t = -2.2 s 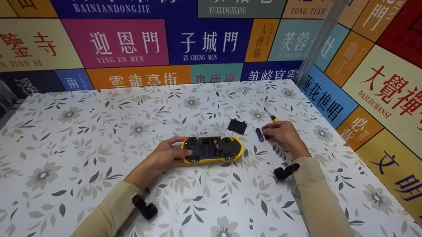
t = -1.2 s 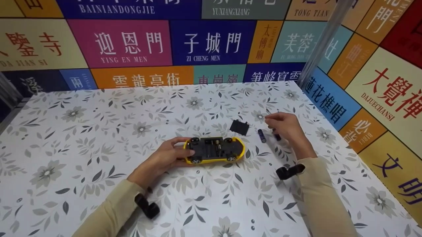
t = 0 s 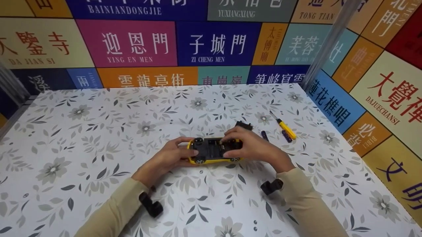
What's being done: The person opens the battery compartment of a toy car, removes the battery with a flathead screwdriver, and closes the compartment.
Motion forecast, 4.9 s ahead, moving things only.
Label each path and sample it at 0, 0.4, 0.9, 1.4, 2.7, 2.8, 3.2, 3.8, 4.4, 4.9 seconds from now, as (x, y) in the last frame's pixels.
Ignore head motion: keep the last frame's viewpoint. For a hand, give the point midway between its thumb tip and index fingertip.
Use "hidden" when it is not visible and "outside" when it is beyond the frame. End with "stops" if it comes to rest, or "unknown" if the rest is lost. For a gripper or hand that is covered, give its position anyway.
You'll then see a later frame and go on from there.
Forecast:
black and gold battery: hidden hidden hidden hidden hidden hidden hidden hidden (228, 134) (254, 117)
right hand: (226, 145) (225, 146) (224, 145) (224, 143) (224, 142) (225, 142) (226, 149) (225, 153) (232, 127) (256, 109)

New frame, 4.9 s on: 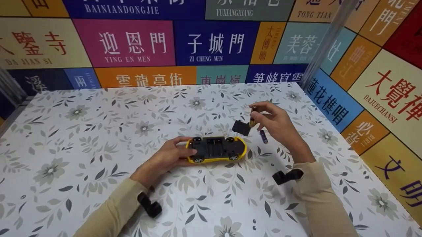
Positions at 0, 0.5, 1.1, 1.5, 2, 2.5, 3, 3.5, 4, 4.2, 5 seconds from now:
yellow toy car: (216, 149) (216, 149) (216, 149) (216, 149) (216, 149) (215, 149) (208, 133) (197, 116) (207, 121) (209, 123) (202, 126)
black and gold battery: (253, 117) (270, 114) (276, 129) (274, 135) hidden hidden hidden (281, 136) stops
left hand: (199, 143) (199, 143) (199, 143) (199, 143) (199, 143) (199, 142) (190, 132) (179, 119) (190, 126) (193, 131) (196, 126)
right hand: (255, 108) (272, 106) (277, 122) (275, 127) (276, 130) (275, 121) (257, 113) (236, 114) (231, 113) (231, 109) (220, 104)

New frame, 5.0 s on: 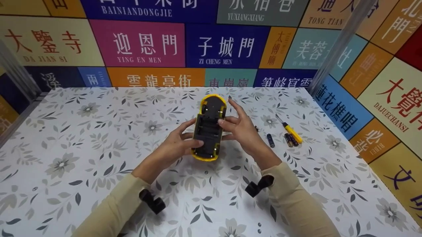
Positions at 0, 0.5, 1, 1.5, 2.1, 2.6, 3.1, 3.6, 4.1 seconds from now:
yellow toy car: (210, 128) (203, 128) (200, 127) (200, 129) (200, 130) (199, 131) (200, 133) (202, 135) (203, 136)
black battery cover: (249, 131) (249, 131) (249, 131) (249, 131) (249, 131) (249, 132) (246, 130) (242, 121) (229, 122)
left hand: (204, 127) (201, 127) (198, 127) (198, 129) (197, 130) (197, 131) (198, 133) (200, 134) (200, 136)
right hand: (228, 106) (221, 109) (250, 114) (258, 121) (259, 126) (258, 125) (258, 122) (254, 113) (240, 112)

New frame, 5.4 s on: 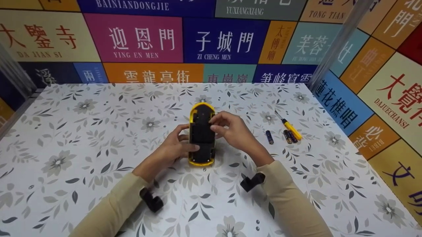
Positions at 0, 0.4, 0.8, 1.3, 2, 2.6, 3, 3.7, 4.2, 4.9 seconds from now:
left hand: (201, 133) (200, 133) (200, 134) (200, 133) (200, 133) (199, 133) (197, 130) (193, 120) (195, 123) (196, 125)

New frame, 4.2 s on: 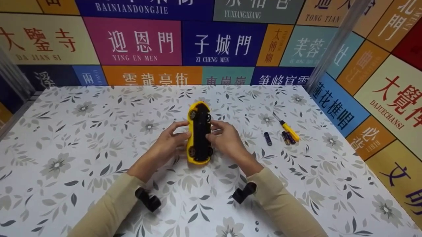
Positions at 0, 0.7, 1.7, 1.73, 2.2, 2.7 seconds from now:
left hand: (194, 125) (195, 127) (193, 133) stops

